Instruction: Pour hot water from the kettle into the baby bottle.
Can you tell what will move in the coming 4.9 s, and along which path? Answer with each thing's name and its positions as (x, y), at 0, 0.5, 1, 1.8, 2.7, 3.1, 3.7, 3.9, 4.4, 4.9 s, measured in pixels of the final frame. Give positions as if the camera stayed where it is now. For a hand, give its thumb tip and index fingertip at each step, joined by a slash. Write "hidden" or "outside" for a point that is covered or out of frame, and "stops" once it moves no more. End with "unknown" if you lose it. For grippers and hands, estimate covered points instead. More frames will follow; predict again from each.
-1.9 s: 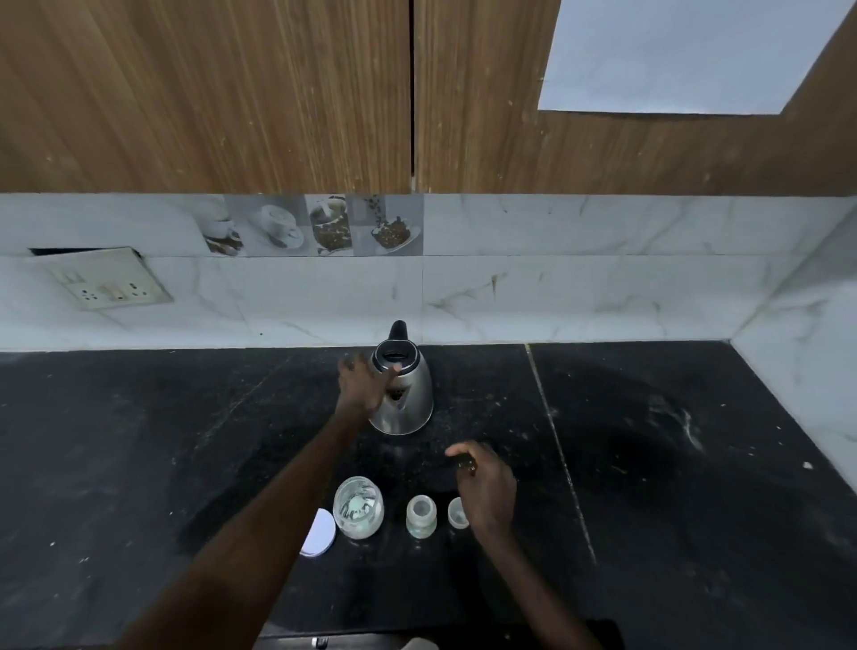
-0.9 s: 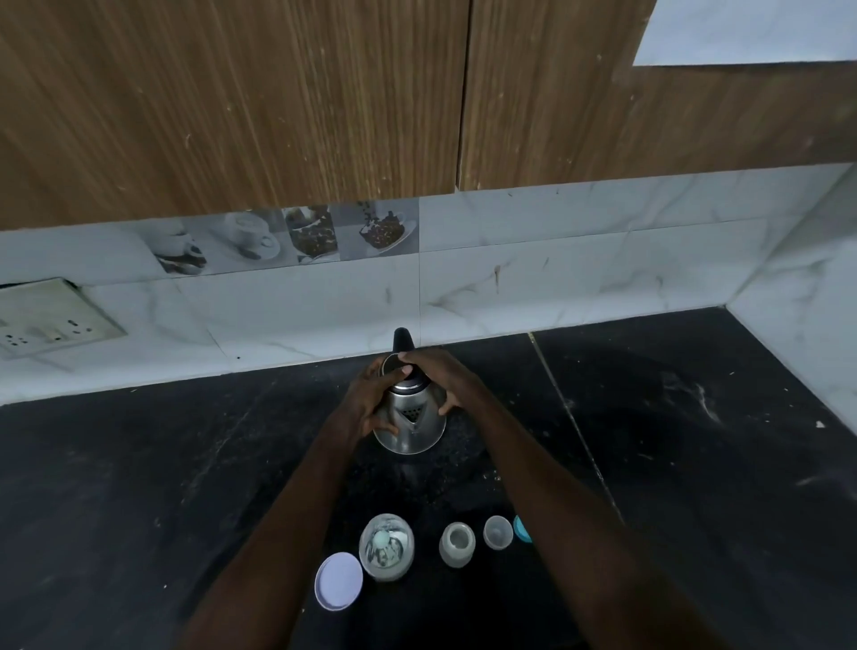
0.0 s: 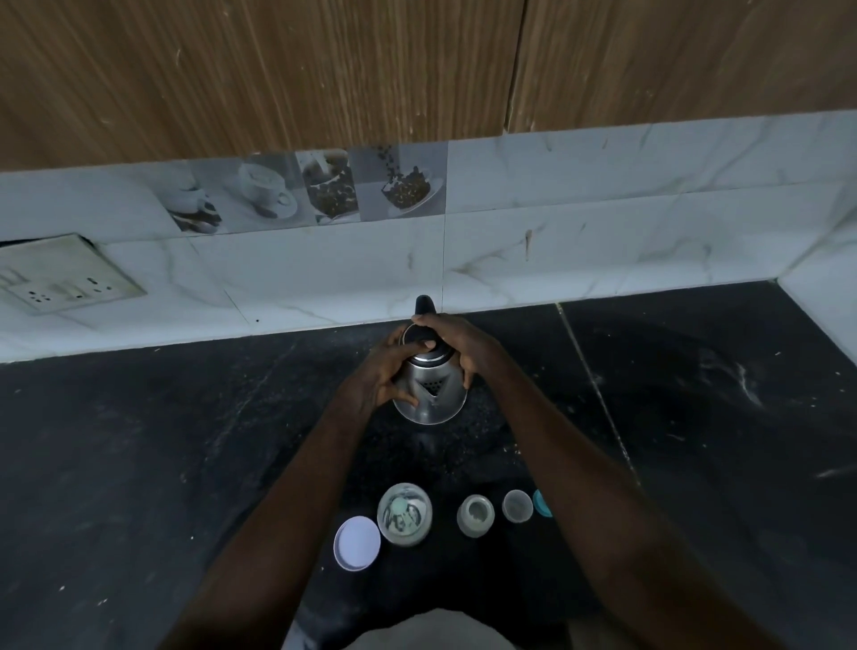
steel electric kettle: (428, 370) (441, 391) (451, 402) (466, 411) (470, 417) (469, 420) stops
left hand: (438, 347)/(427, 331) (454, 384)/(427, 357) (470, 422)/(436, 371) (485, 441)/(457, 384) (492, 456)/(458, 394) (490, 462)/(458, 400) (491, 460)/(458, 399) (494, 463)/(459, 400) stops
right hand: (410, 318)/(422, 330) (427, 352)/(429, 351) (441, 377)/(445, 366) (461, 392)/(465, 377) (467, 407)/(473, 389) (466, 409)/(473, 390) stops

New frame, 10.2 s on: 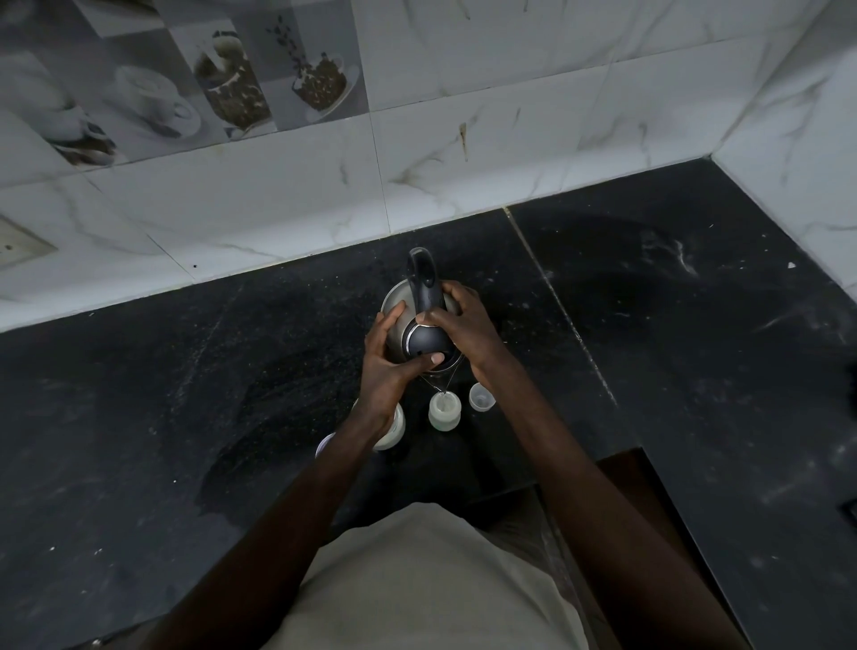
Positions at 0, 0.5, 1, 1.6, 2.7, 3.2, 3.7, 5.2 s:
steel electric kettle: (422, 324) (422, 325) (423, 323) (420, 321) (407, 311) (393, 302) (386, 292) (379, 300)
left hand: (446, 358)/(407, 307) (446, 357)/(406, 305) (447, 352)/(406, 302) (441, 342)/(406, 297) (408, 285)/(394, 270) (388, 276)/(384, 263) (380, 266)/(375, 256) (373, 268)/(370, 264)
right hand: (420, 315)/(427, 287) (419, 315)/(425, 287) (419, 312)/(426, 285) (411, 302)/(418, 281) (381, 259)/(386, 266) (368, 249)/(373, 259) (357, 241)/(366, 253) (394, 258)/(391, 254)

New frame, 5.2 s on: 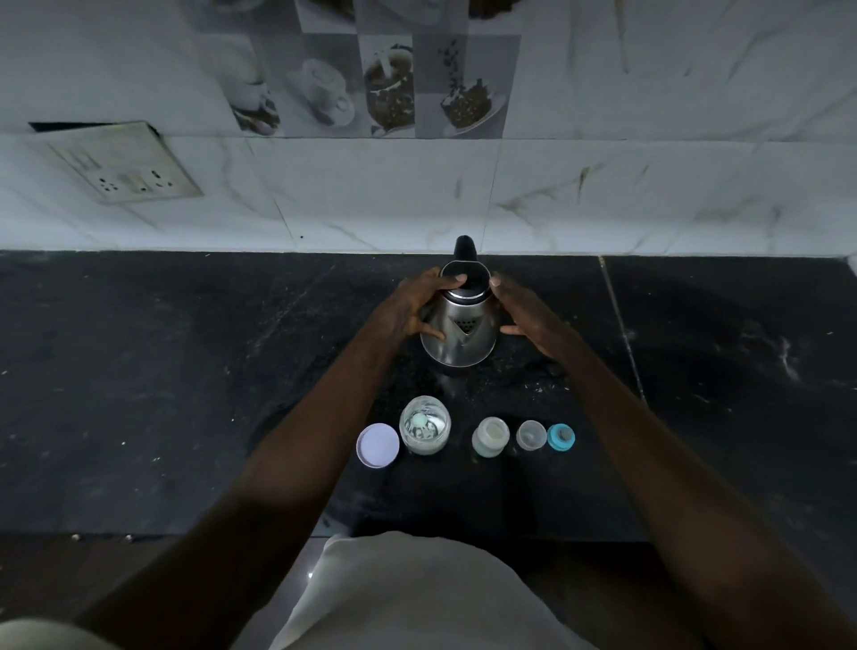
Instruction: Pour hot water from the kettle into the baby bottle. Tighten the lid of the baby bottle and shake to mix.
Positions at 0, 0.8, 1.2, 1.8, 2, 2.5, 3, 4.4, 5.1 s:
blue bottle ring with nipple: (561, 437) (561, 437) (561, 437) (561, 437) (561, 437) (556, 436) (503, 432) (492, 434) (489, 428)
left hand: (467, 282)/(462, 277) (465, 269)/(460, 263) (465, 267)/(459, 264) (476, 426)/(481, 384) (472, 453)/(485, 402) (443, 452)/(438, 398) (477, 455)/(481, 394) (495, 443)/(487, 423) (494, 448)/(484, 417)
right hand: (488, 278)/(484, 273) (491, 273)/(483, 261) (493, 273)/(481, 270) (562, 412)/(543, 390) (569, 443)/(556, 405) (565, 452)/(556, 425) (511, 448)/(497, 417) (506, 449)/(488, 421) (490, 435)/(498, 411)

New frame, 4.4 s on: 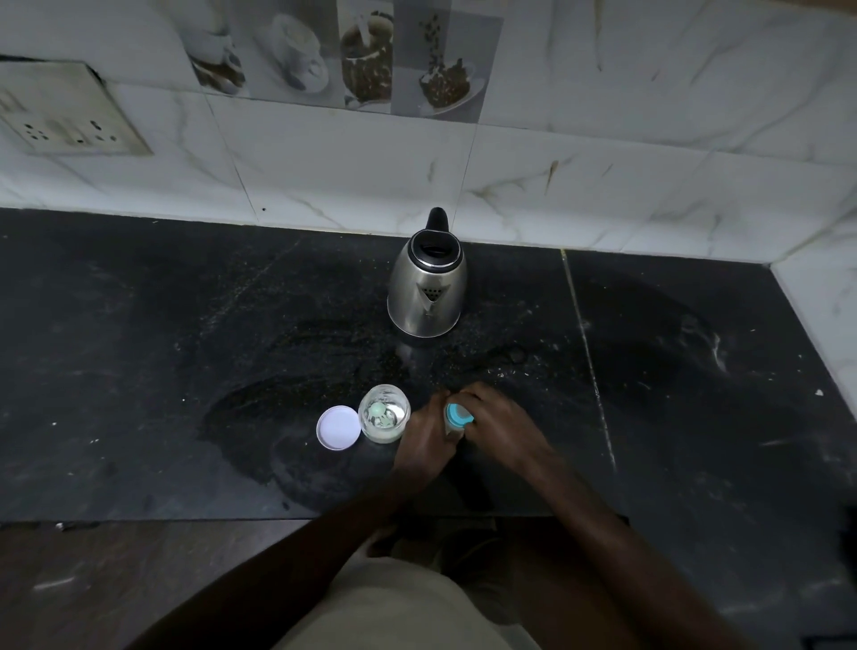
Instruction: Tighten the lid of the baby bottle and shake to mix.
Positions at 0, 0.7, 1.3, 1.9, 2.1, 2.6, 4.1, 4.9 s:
clear bottle cap: (493, 418) (493, 418) (493, 418) (493, 418) (493, 418) (493, 418) (493, 418) (473, 387)
right hand: (470, 430)/(454, 403) (456, 416)/(464, 394) (451, 419)/(471, 399) (451, 397)/(471, 403) (530, 401)/(541, 398) (458, 431)/(464, 401) (492, 436)/(502, 384) (469, 400)/(482, 374)

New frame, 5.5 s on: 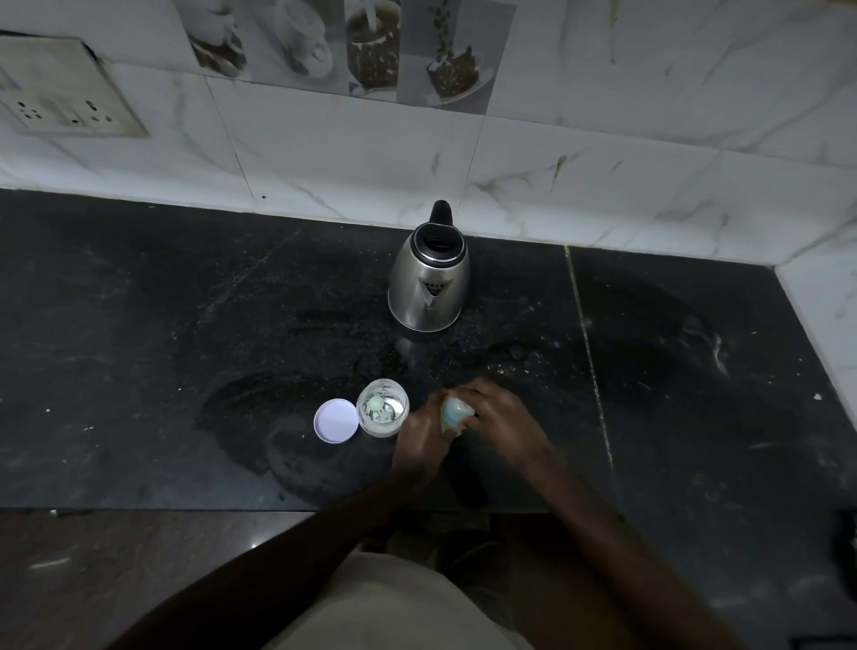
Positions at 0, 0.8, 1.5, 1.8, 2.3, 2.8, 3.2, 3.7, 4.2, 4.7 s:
clear baby bottle: (451, 425) (451, 424) (472, 432) (483, 400) (528, 351) (510, 391) (552, 414) (566, 402) (600, 440) (518, 492)
blue bottle ring with nipple: (454, 415) (451, 414) (472, 408) (497, 366) (559, 317) (537, 353) (572, 370) (623, 377) (645, 401) (552, 438)
clear bottle cap: (457, 409) (455, 408) (475, 392) (507, 349) (579, 297) (557, 333) (594, 347) (663, 370) (690, 386) (581, 423)
left hand: (459, 422)/(448, 398) (459, 425)/(451, 402) (484, 432)/(460, 381) (495, 406)/(477, 366) (473, 350)/(477, 329) (460, 325)/(496, 331) (489, 336)/(523, 339) (470, 367)/(500, 362) (473, 409)/(509, 395) (451, 404)/(487, 385)
right hand: (466, 424)/(450, 392) (462, 421)/(459, 389) (469, 438)/(490, 356) (475, 391)/(528, 313) (533, 336)/(600, 270) (495, 386)/(555, 306) (546, 410)/(595, 304) (563, 403)/(662, 339) (605, 428)/(712, 339) (517, 486)/(576, 375)

